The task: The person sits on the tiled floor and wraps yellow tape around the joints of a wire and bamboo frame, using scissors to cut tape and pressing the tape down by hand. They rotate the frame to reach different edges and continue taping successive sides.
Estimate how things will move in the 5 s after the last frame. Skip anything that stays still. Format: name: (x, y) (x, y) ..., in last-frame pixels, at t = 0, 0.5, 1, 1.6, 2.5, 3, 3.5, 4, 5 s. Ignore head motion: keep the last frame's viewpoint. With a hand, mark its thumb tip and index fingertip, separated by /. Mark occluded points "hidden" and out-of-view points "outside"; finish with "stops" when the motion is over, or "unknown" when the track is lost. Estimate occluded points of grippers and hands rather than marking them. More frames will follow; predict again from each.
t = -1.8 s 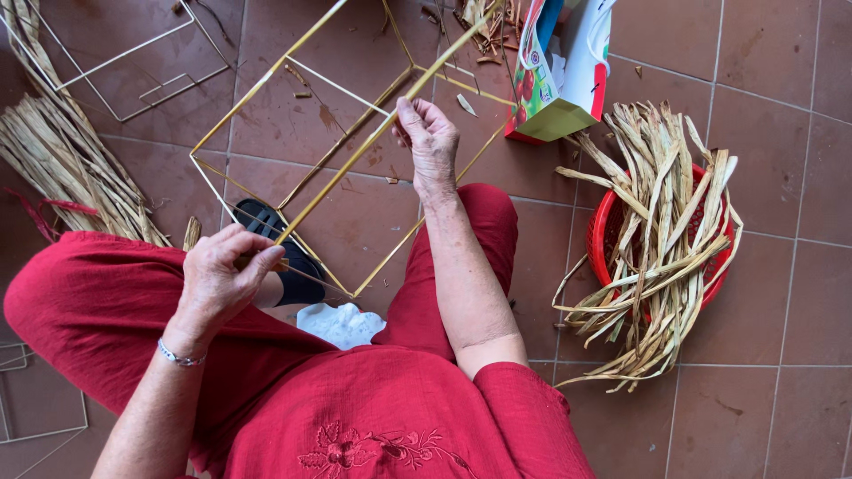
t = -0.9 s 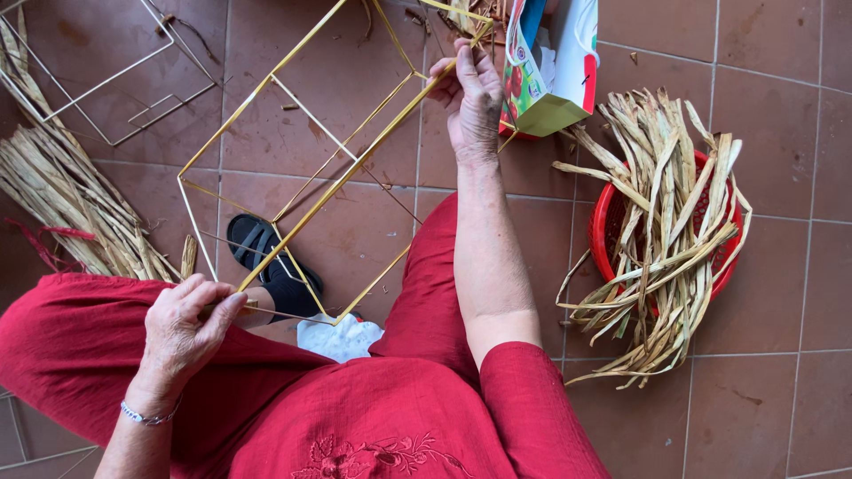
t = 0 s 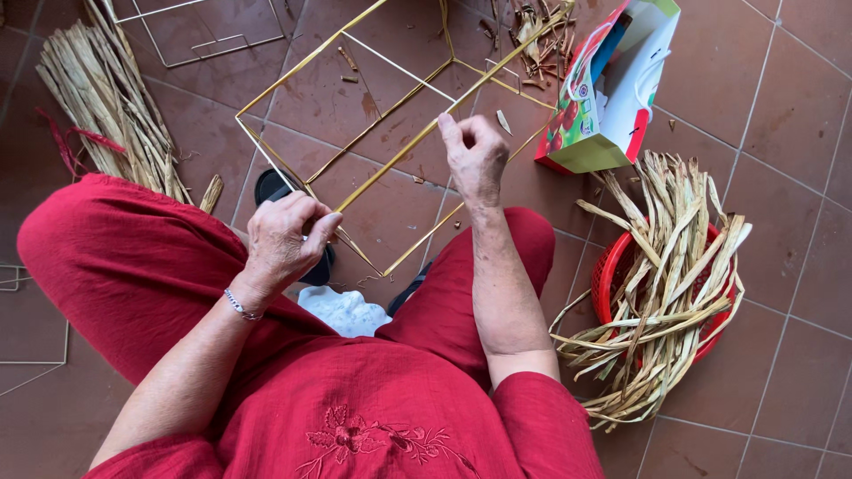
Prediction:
box-shaped wire frame with yellow tape: (399, 120) (409, 111) (421, 119) (407, 123) (441, 155) (449, 158) (450, 157) (450, 154) (443, 151)
roll of yellow tape: (297, 256) (327, 243) (354, 231) (377, 229) (380, 244) (286, 249) (278, 212) (271, 187) hidden
left hand: (339, 218)/(326, 221) (365, 223)/(349, 226) (360, 247)/(347, 214) (379, 275)/(381, 245) (357, 239)/(365, 239) (274, 257)/(279, 248) (283, 205)/(277, 204) (299, 188)/(277, 185) (303, 192)/(287, 190)
right hand: (442, 120)/(457, 129) (409, 167)/(400, 166) (405, 193)/(388, 201) (466, 172)/(447, 185) (540, 246)/(524, 219) (563, 256)/(547, 229) (579, 252)/(559, 224) (582, 250)/(561, 222) (601, 206)/(570, 194)

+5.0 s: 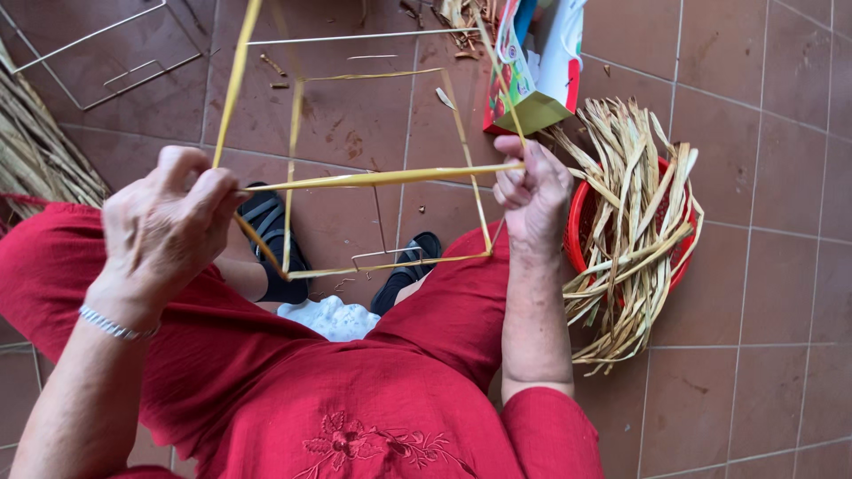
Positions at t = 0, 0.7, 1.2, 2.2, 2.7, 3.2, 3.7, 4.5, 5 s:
box-shaped wire frame with yellow tape: (373, 126) (370, 138) (365, 132) (358, 127) (340, 129) (325, 130) (333, 110) (317, 97) (315, 92)
black metal scissors: hidden hidden hidden hidden (472, 337) (476, 315) (548, 259) (235, 178) (221, 158)
left hand: (243, 195)/(225, 196) (251, 168)/(226, 160) (231, 156)/(217, 156) (224, 158)/(211, 147) unknown
right hand: (537, 149)/(507, 145) (411, 166)/(413, 148) (453, 145)/(461, 136) (376, 184)/(391, 129) (482, 276)/(487, 277) (464, 312)/(466, 315) (555, 248)/(548, 236) (257, 145)/(241, 156) (232, 133)/(227, 143)

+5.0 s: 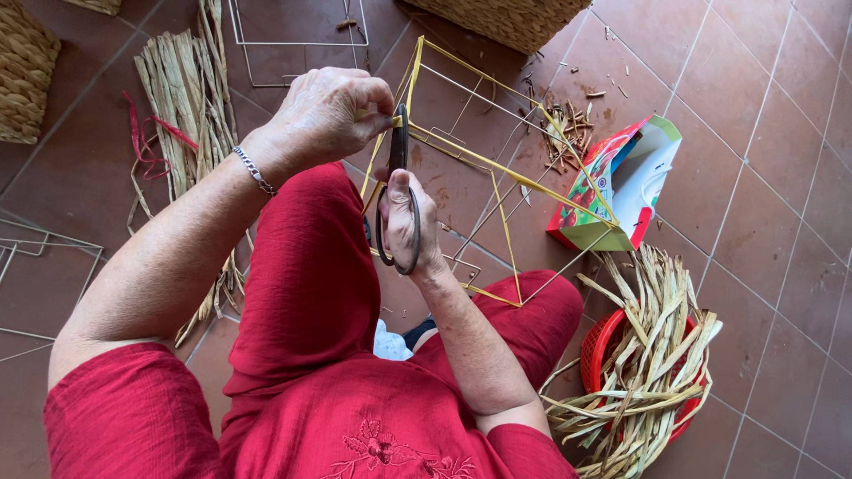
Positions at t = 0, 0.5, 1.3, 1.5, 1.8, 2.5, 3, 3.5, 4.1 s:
box-shaped wire frame with yellow tape: (482, 173) (476, 198) (476, 198) (466, 210) (478, 204) (529, 207) (510, 217) (510, 217) (507, 201)
roll of yellow tape: hidden (330, 218) (400, 318) (441, 326) (432, 315) (429, 226) (468, 326) (470, 335) (505, 311)
black metal scissors: (398, 193) (543, 309) hidden hidden hidden hidden hidden hidden hidden
left hand: (389, 123)/(381, 116) (348, 214)/(349, 201) (440, 340)/(436, 335) (451, 331)/(444, 324) (440, 317)/(434, 309) (434, 232)/(440, 224) (466, 328)/(481, 318) (477, 353)/(501, 306) (505, 330)/(531, 297)
right hand: (401, 173)/(377, 174) (558, 336)/(515, 273) (464, 373)/(466, 373) (487, 367)/(486, 366) (593, 335)/(603, 328) (590, 259)/(563, 235) (536, 320)/(535, 315) (528, 336)/(536, 342) (569, 286)/(571, 292)

